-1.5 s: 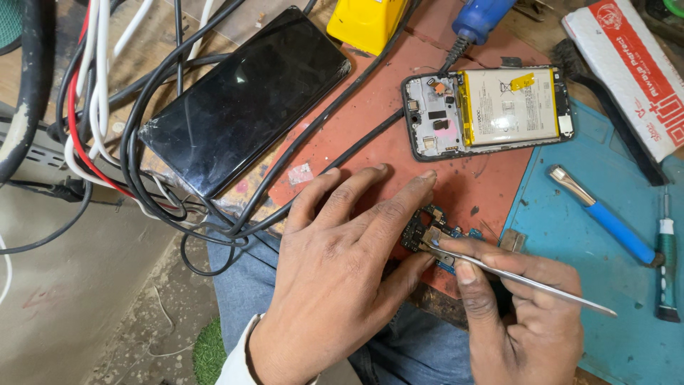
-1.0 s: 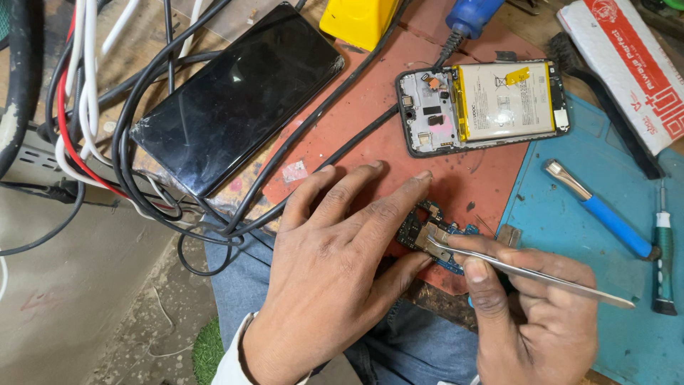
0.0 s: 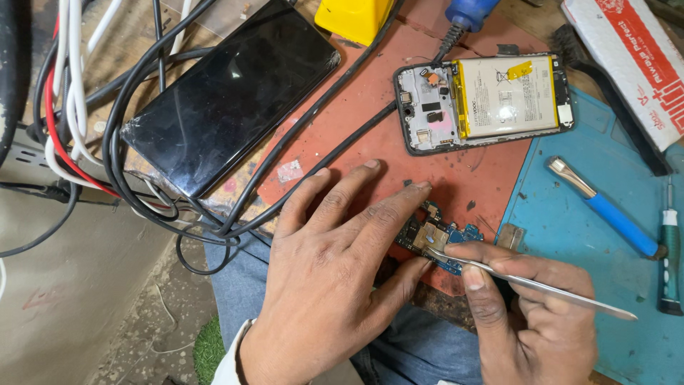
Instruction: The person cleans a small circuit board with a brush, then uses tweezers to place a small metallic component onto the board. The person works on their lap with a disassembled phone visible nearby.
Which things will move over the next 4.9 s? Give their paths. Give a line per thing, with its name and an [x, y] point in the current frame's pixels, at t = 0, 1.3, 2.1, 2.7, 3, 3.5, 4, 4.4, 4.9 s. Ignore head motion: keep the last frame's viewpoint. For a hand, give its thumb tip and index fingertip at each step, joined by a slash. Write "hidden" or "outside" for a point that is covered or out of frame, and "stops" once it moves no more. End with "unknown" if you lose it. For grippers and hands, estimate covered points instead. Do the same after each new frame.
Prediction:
curved metal tweezers: [530, 283] [539, 283] [561, 308] [586, 299] [561, 295] [534, 313] [508, 316] [507, 319] [499, 314]
small blue circuit board: [438, 237] [440, 239] [440, 238] [440, 238] [440, 238] [440, 238] [444, 250] stops
left hand: [422, 264]/[421, 182] [423, 268]/[422, 188] [393, 336]/[380, 317] [355, 310]/[331, 312] [353, 292]/[336, 281] [429, 284]/[393, 215] [422, 283]/[388, 179] [420, 286]/[370, 189] [441, 284]/[381, 184]
right hand: [475, 272]/[509, 261] [488, 272]/[527, 263] [504, 315]/[543, 273] [531, 291]/[563, 279] [515, 270]/[533, 259] [510, 299]/[560, 301] [485, 309]/[505, 288] [487, 311]/[509, 298] [482, 306]/[503, 295]

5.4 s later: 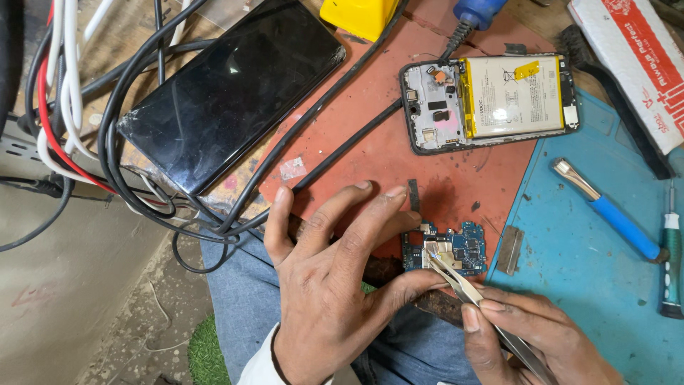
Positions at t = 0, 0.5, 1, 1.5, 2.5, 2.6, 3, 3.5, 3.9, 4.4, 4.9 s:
curved metal tweezers: [492, 318] [498, 316] [496, 314] [513, 310] [531, 283] [532, 277] [536, 279] [540, 282] [540, 279] [559, 285] [556, 284]
left hand: [438, 279]/[392, 192] [439, 283]/[380, 185] [439, 276]/[388, 190] [446, 288]/[395, 193] [437, 272]/[404, 197] [439, 271]/[406, 199] [439, 265]/[408, 202] [442, 262]/[407, 201] [445, 258]/[404, 203] [449, 273]/[397, 186] [456, 270]/[408, 192]
right hand: [478, 316]/[505, 301] [487, 310]/[504, 298] [484, 310]/[502, 291] [498, 312]/[517, 305] [494, 277]/[554, 264] [495, 276]/[557, 266] [493, 274]/[560, 260] [491, 271]/[563, 261] [499, 263]/[561, 260] [513, 272]/[584, 264] [504, 277]/[567, 262]

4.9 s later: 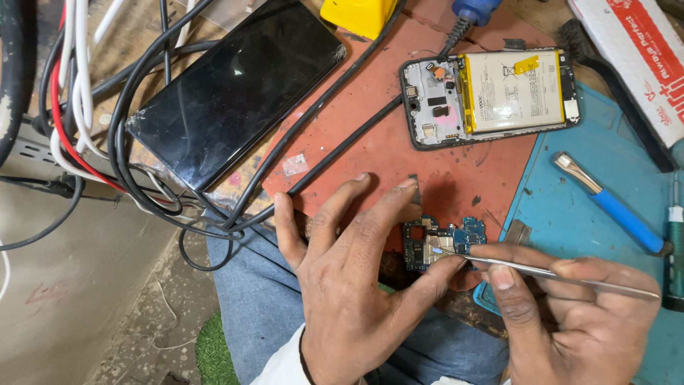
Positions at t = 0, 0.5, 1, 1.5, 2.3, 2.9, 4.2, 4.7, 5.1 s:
curved metal tweezers: [556, 277] [550, 277] [547, 277] [551, 277] [554, 286] [541, 278] [543, 276] [555, 280] [537, 299]
left hand: [455, 264]/[406, 186] [456, 261]/[410, 196] [458, 260]/[408, 198] [457, 267]/[413, 197] [429, 242]/[425, 228] [439, 267]/[415, 214] [453, 255]/[418, 207] [453, 266]/[422, 213] [427, 307]/[430, 291]
right hand: [504, 271]/[567, 255] [500, 265]/[565, 259] [503, 267]/[571, 269] [512, 263]/[583, 266] [506, 273]/[574, 263] [494, 276]/[543, 268] [490, 267]/[536, 262] [502, 269]/[543, 254] [513, 298]/[573, 257]

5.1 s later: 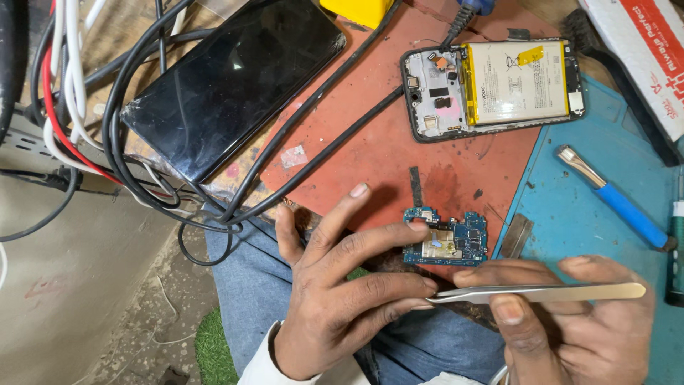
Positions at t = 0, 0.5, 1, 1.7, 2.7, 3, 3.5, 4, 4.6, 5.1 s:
curved metal tweezers: [537, 293] [571, 283] [575, 298] [576, 330] [570, 306] [588, 314] [584, 315] [578, 317] [565, 313] [531, 297]
left hand: [426, 301]/[429, 285] [335, 323]/[329, 323] [395, 336]/[360, 299] [442, 325]/[387, 295] [462, 275]/[401, 208] [474, 263]/[463, 239] [440, 282]/[431, 275] [347, 271]/[336, 274] [351, 267]/[338, 267] [456, 286]/[383, 233]
right hand: [512, 292]/[573, 251] [561, 288]/[615, 266] [544, 298]/[612, 274] [509, 317]/[534, 283] [497, 272]/[515, 252] [545, 296]/[563, 281] [553, 289]/[577, 270] [534, 288]/[549, 274] [525, 293]/[561, 275] [477, 279]/[502, 258]

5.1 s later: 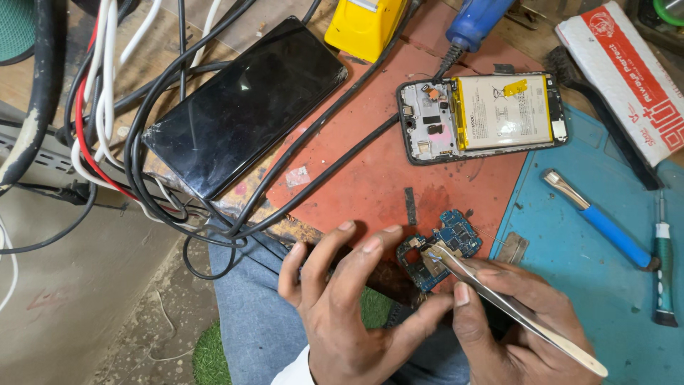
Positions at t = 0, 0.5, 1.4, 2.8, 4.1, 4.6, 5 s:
curved metal tweezers: [517, 311] [520, 301] [529, 299] [518, 300] [537, 300] [529, 333] [540, 325]
left hand: [446, 299]/[376, 247] [445, 277]/[373, 223] [449, 272]/[386, 235] [454, 288]/[381, 225] [453, 282]/[394, 230] [413, 337]/[425, 325] [390, 326]/[370, 311]
right hand: [467, 293]/[490, 273] [469, 281]/[493, 270] [474, 280]/[497, 269] [467, 280]/[475, 259] [493, 276]/[501, 268] [477, 336]/[505, 300] [505, 318]/[535, 282]

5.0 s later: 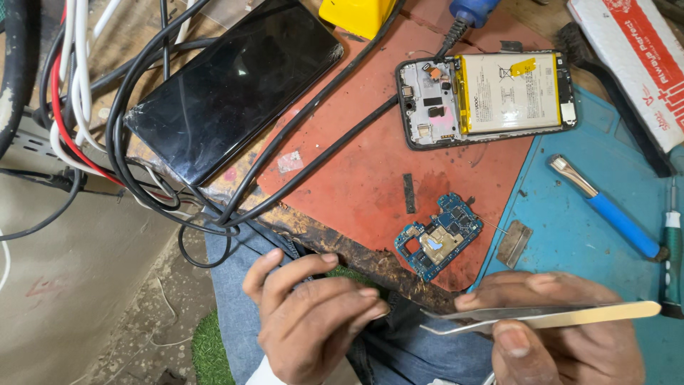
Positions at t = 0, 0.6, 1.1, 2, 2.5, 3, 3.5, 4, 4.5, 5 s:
curved metal tweezers: [541, 317] [542, 310] [531, 317] [506, 330] [515, 326] [538, 316] [536, 316] [518, 330] [505, 329] [513, 322]
small blue circuit board: [439, 238] [439, 238] [441, 239] [441, 241] [440, 240] [441, 241] [440, 242] [431, 252] [428, 245] [429, 245]
left hand: [385, 317]/[365, 302] [445, 291]/[385, 224] [439, 295]/[380, 232] [441, 295]/[373, 230] [440, 295]/[375, 236] [439, 294]/[377, 235] [437, 291]/[376, 235] [408, 286]/[363, 215] [391, 263]/[382, 202] [424, 275]/[377, 189]
right hand: [504, 309]/[537, 272] [512, 294]/[542, 279] [489, 289]/[508, 285] [476, 320]/[509, 308] [486, 315]/[506, 293] [494, 291]/[518, 281] [497, 292]/[522, 283] [471, 297]/[496, 283] [458, 295]/[476, 279] [460, 285]/[475, 278]

